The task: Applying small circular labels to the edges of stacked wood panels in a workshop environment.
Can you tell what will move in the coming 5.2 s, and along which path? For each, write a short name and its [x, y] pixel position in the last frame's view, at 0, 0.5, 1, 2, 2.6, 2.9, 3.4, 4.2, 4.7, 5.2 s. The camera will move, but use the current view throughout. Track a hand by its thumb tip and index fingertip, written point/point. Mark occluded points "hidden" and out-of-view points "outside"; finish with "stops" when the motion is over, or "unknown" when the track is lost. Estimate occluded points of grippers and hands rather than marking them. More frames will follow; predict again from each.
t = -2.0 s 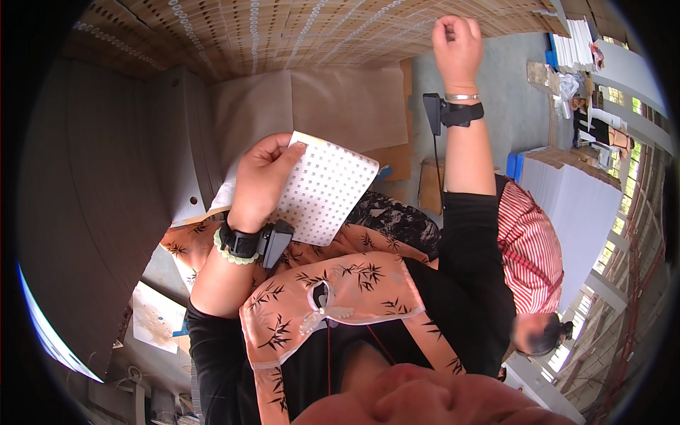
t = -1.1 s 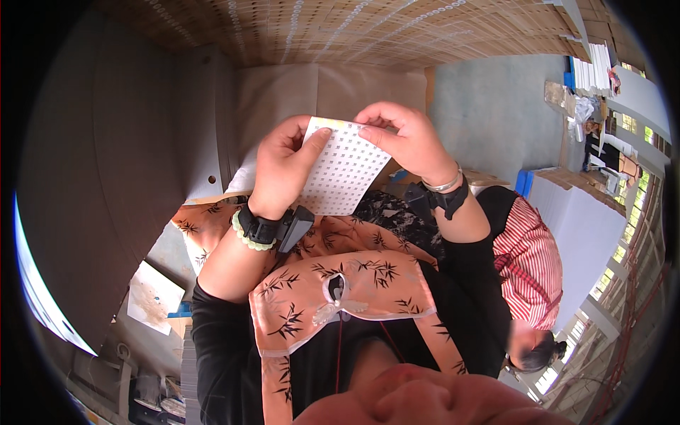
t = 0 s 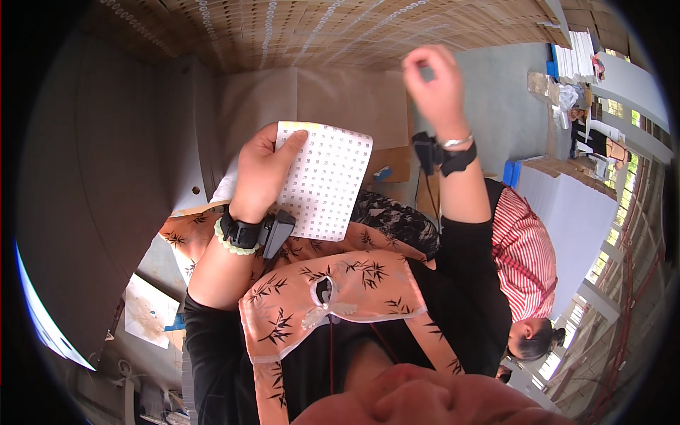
white sheet of small round labels: [323, 181] [327, 180] [330, 179] [306, 175] [319, 184] [320, 181] [326, 182] [322, 173] [383, 164] [493, 245]
left hand: [303, 134]/[308, 137] [307, 134]/[312, 137] [310, 134]/[314, 137] [296, 144]/[295, 139] [299, 138]/[304, 140] [303, 136]/[309, 139] [308, 136]/[312, 140] [309, 136]/[312, 138] [372, 122]/[366, 128] [503, 211]/[497, 205]
right hand: [408, 65]/[411, 63] [456, 31]/[459, 31] [457, 27]/[466, 31] [322, 138]/[320, 133] [408, 64]/[412, 62] [453, 33]/[458, 34] [456, 30]/[461, 31] [357, 123]/[354, 118] [405, 123]/[407, 121] [518, 215]/[518, 215]

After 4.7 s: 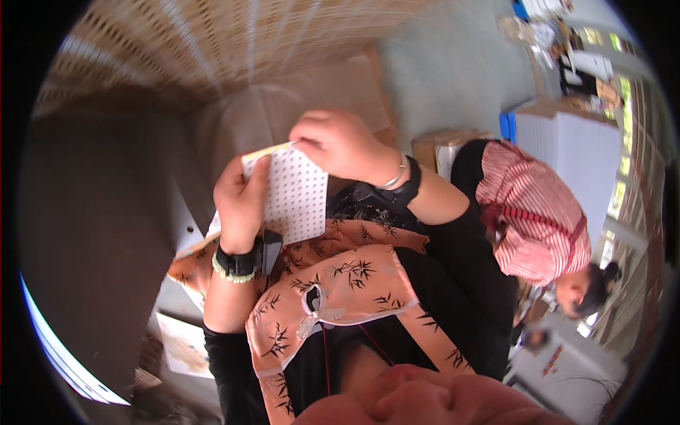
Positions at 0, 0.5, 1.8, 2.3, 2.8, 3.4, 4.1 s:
white sheet of small round labels: [289, 193] [463, 232] [485, 213] [413, 205] [370, 197] [365, 179] [328, 166]
left hand: [265, 158]/[267, 162] [460, 196]/[453, 189] [491, 189]/[481, 182] [405, 174]/[405, 173] [356, 161]/[359, 161] [348, 143]/[351, 145] [311, 139]/[311, 136]
right hand: [297, 146]/[299, 142] [485, 193]/[486, 192] [509, 190]/[509, 187] [485, 50]/[488, 50] outside outside [345, 123]/[339, 113]

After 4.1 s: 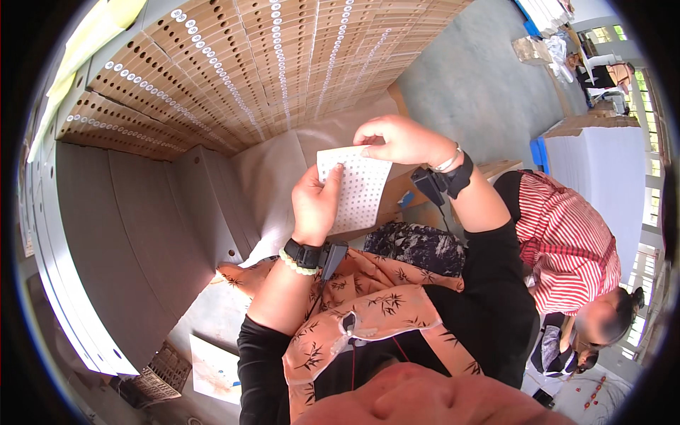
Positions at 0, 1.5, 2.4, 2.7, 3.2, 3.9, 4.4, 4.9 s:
white sheet of small round labels: [353, 188] [342, 191] [332, 176] [328, 183] [326, 188] stops
left hand: [340, 168]/[340, 167] [320, 162]/[327, 164] [310, 154]/[315, 155] [307, 158]/[311, 158] [304, 161]/[309, 163] stops
right hand: [364, 155]/[360, 148] [383, 27]/[384, 27] [355, 122]/[353, 119] [344, 136]/[343, 133] [342, 134]/[344, 132] [380, 29]/[381, 25] [376, 27]/[377, 25] [373, 25]/[375, 23]

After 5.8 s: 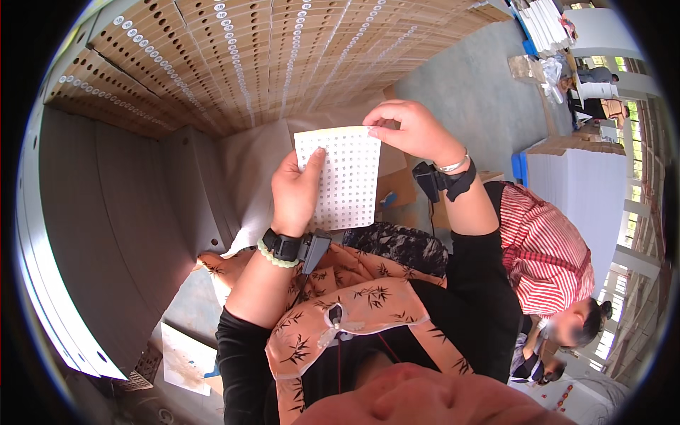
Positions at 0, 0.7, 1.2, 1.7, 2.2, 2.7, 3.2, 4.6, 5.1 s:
white sheet of small round labels: [340, 177] [337, 188] [337, 191] [337, 189] [322, 186] [312, 190] [312, 195] [323, 192] [324, 189]
left hand: [321, 152]/[325, 153] [315, 157]/[321, 159] [316, 159]/[322, 161] [317, 158]/[323, 162] [303, 161]/[310, 161] [295, 166]/[299, 165] [295, 171]/[300, 172] [300, 163]/[309, 166] [304, 161]/[311, 162]
right hand: [371, 132]/[369, 125] [376, 119]/[379, 117] [415, 36]/[419, 35] [408, 30]/[417, 32] [369, 102]/[371, 104] [348, 143]/[346, 139] [347, 150]/[349, 147] [399, 33]/[403, 30] [410, 30]/[425, 37]

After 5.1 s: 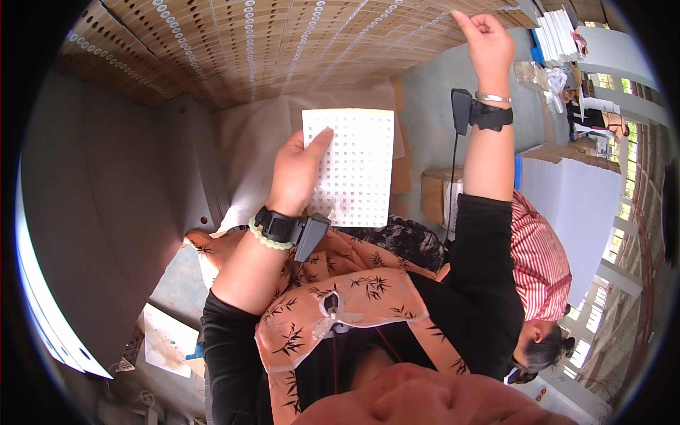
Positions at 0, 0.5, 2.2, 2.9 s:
white sheet of small round labels: [348, 167] [365, 175] [397, 181] [395, 181]
left hand: [329, 132]/[335, 136] [346, 141]/[352, 142] [393, 150]/[389, 140] [396, 160]/[394, 155]
right hand: [459, 15]/[471, 26] [394, 153]/[391, 131] [409, 167]/[406, 144] [409, 167]/[414, 156]

